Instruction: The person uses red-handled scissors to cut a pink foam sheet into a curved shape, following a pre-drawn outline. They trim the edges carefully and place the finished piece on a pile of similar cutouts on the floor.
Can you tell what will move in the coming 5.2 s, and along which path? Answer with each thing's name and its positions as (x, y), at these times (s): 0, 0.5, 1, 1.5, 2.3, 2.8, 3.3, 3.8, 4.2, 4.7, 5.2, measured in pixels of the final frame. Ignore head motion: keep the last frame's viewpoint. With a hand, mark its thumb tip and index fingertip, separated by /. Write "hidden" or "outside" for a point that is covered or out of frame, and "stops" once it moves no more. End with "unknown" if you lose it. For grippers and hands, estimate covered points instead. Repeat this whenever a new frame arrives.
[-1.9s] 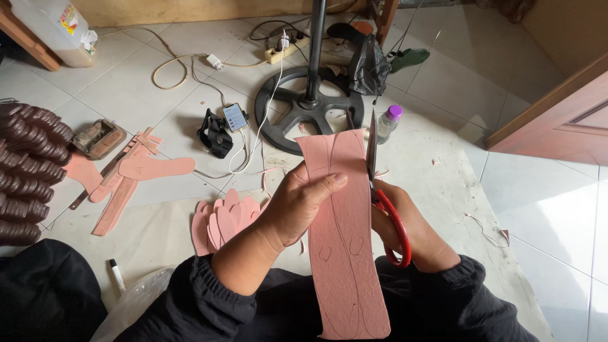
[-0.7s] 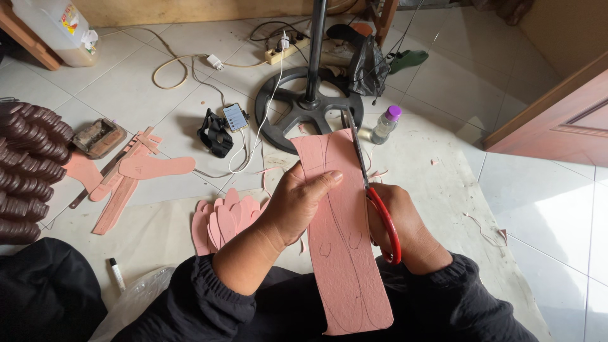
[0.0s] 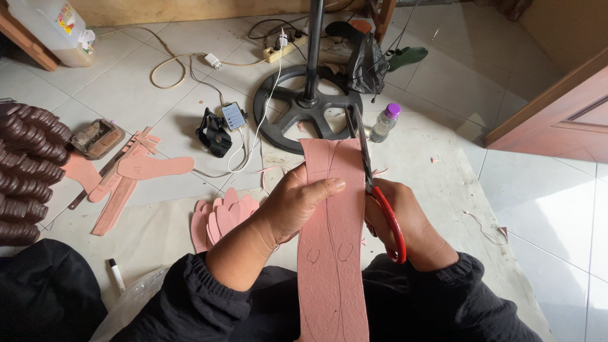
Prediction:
red-handled scissors: (371, 188) (369, 188) (375, 188) (381, 188) (407, 158) (397, 162) (368, 194) (365, 198) (363, 194) (364, 191) (370, 187)
pink foam sheet with drawn insole outline: (332, 237) (328, 238) (321, 241) (302, 238) (348, 173) (284, 109) (266, 82) (260, 81) (311, 94) (318, 103) (315, 99)
left hand: (340, 182)/(349, 169) (335, 182)/(345, 171) (339, 190)/(346, 175) (325, 190)/(335, 175) (333, 164)/(315, 140) (315, 150)/(321, 149) (285, 126)/(285, 129) (279, 124)/(280, 126) (313, 143)/(312, 139) (324, 150)/(330, 147) (328, 154)/(331, 146)
right hand: (367, 203)/(369, 213) (365, 202)/(367, 214) (366, 202)/(368, 211) (377, 205)/(388, 219) (386, 163)/(381, 167) (371, 175)/(366, 172) (357, 203)/(375, 234) (357, 203)/(375, 239) (354, 201)/(365, 232) (356, 202)/(359, 221) (362, 204)/(363, 218)

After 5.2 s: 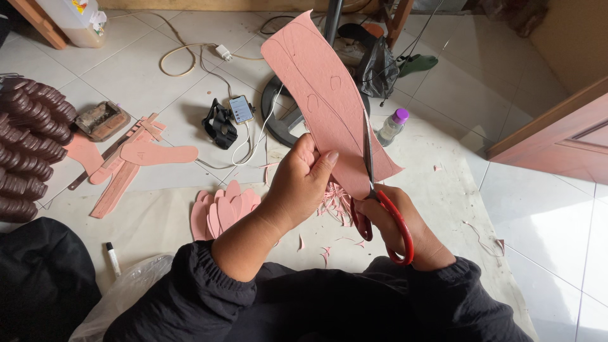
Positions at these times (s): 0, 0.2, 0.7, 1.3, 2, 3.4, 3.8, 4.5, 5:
red-handled scissors: (372, 190) (373, 191) (373, 192) (360, 197) (350, 201) (357, 198) (359, 198) (363, 197) (364, 196)
pink foam sheet with drawn insole outline: (325, 98) (323, 98) (321, 100) (332, 106) (332, 102) (337, 120) (338, 124) (337, 120) (336, 117)
left hand: (334, 154)/(337, 146) (335, 155)/(335, 151) (333, 156)/(332, 153) (329, 149)/(328, 154) (319, 145)/(316, 146) (329, 158)/(331, 161) (330, 158)/(336, 159) (333, 158)/(341, 157) (334, 157)/(336, 161)
right hand: (364, 206)/(363, 220) (365, 206)/(369, 224) (365, 209)/(373, 227) (354, 212)/(356, 231) (345, 212)/(334, 226) (347, 211)/(344, 218) (348, 211)/(347, 223) (354, 210)/(356, 226) (356, 208)/(357, 222)

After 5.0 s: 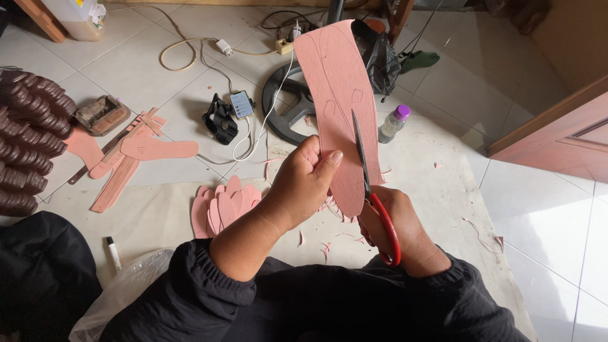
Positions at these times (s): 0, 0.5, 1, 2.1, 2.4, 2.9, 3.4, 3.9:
pink foam sheet with drawn insole outline: (342, 112) (355, 118) (352, 117) (350, 139) (347, 138) (345, 138) (358, 154) (356, 152)
left hand: (339, 152)/(341, 156) (348, 161)/(356, 158) (345, 159)/(349, 162) (337, 139)/(332, 154) (334, 138)/(327, 156) (334, 139)/(329, 154) (350, 153)/(343, 167) (348, 150)/(343, 166)

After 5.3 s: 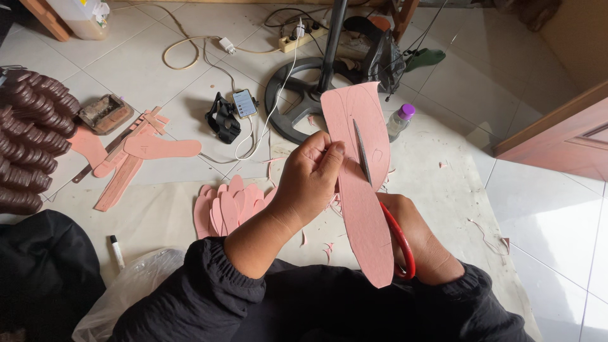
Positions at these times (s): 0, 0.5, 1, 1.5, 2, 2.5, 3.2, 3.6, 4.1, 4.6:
red-handled scissors: (374, 193) (372, 181) (375, 184) (378, 192) (371, 186) (367, 179) (374, 181) (371, 179) (374, 188) (366, 172)
pink foam sheet with drawn insole outline: (357, 181) (358, 182) (363, 187) (361, 190) (359, 189) (359, 189) (369, 195) (361, 192) (373, 213) (374, 211)
left hand: (342, 145)/(342, 163) (342, 147)/(342, 163) (348, 155)/(357, 155) (349, 156)/(352, 164) (344, 158)/(348, 166) (345, 157)/(350, 164) (353, 164)/(363, 169) (343, 154)/(352, 160) (350, 165)/(362, 166) (349, 161)/(360, 165)
right hand: (361, 224)/(367, 224) (361, 226)/(365, 224) (366, 232)/(368, 229) (364, 231)/(368, 226) (363, 225)/(366, 226) (363, 223)/(365, 224) (366, 221)/(370, 220) (368, 216)/(365, 212) (367, 235)/(368, 230) (363, 223)/(367, 222)

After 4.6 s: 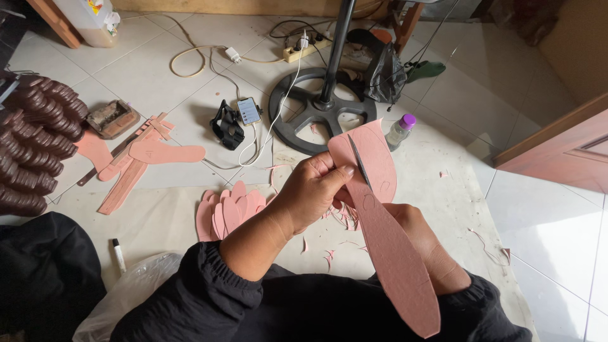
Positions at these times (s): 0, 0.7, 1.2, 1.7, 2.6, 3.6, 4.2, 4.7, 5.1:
red-handled scissors: (366, 179) (372, 183) (368, 182) (376, 191) (381, 207) (383, 205) (379, 203) stops
pink foam sheet with drawn insole outline: (373, 217) (382, 233) (377, 230) (389, 239) (380, 252) (371, 259) (363, 258) (348, 264) (353, 262)
left hand: (349, 167)/(360, 171) (358, 177)/(369, 185) (343, 160)/(354, 161) (353, 169)/(360, 174) (357, 180)/(373, 181) (366, 182)/(381, 186) (363, 180)/(375, 184) stops
right hand: (363, 230)/(367, 228) (358, 224)/(357, 214) (361, 228)/(363, 221) (368, 229)/(371, 225) (357, 223)/(358, 223) (367, 216)/(368, 215) (371, 221)/(377, 231) (371, 228)/(374, 234) (371, 229)/(372, 227)

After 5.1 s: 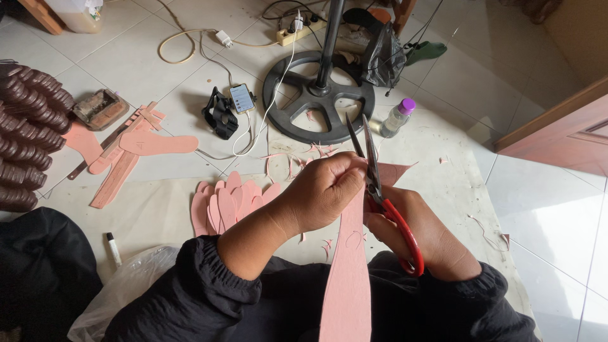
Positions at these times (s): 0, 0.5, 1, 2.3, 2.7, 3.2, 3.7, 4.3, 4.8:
red-handled scissors: (376, 193) (378, 193) (377, 195) (378, 196) (396, 181) (406, 168) (424, 169) (398, 167) (393, 170)
pink foam sheet with drawn insole outline: (351, 255) (357, 255) (348, 256) (328, 258) (331, 252) (321, 244) (347, 175) (322, 114) (322, 116)
left hand: (363, 173)/(371, 177) (364, 170)/(375, 171) (362, 174)/(372, 179) (355, 176)/(367, 179) (351, 171)/(353, 179) (369, 222)/(365, 191) (333, 175)/(360, 152) (325, 131)/(333, 135) (322, 127)/(327, 135)
right hand: (369, 220)/(371, 217) (369, 215)/(365, 218) (367, 220)/(368, 215) (372, 216)/(379, 220) (376, 189)/(375, 204) (381, 172)/(377, 182) (396, 194)/(396, 186) (366, 184)/(371, 178) (372, 189)/(369, 191)

